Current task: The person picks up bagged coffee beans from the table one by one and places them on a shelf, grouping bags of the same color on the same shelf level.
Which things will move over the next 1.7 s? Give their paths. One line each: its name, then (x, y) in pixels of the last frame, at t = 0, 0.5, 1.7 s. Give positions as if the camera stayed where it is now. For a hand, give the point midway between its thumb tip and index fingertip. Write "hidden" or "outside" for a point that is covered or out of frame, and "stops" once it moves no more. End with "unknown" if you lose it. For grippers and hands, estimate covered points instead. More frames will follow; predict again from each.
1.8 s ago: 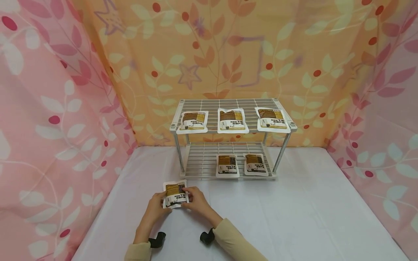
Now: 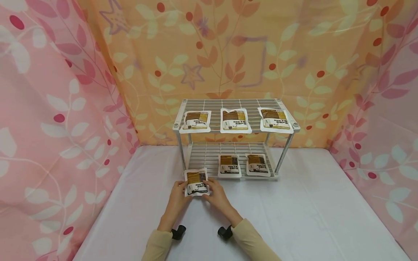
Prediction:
white and brown coffee bean bag: (197, 182) (199, 179) (202, 167)
left hand: (187, 190) (190, 186) (193, 172)
right hand: (202, 190) (204, 186) (205, 173)

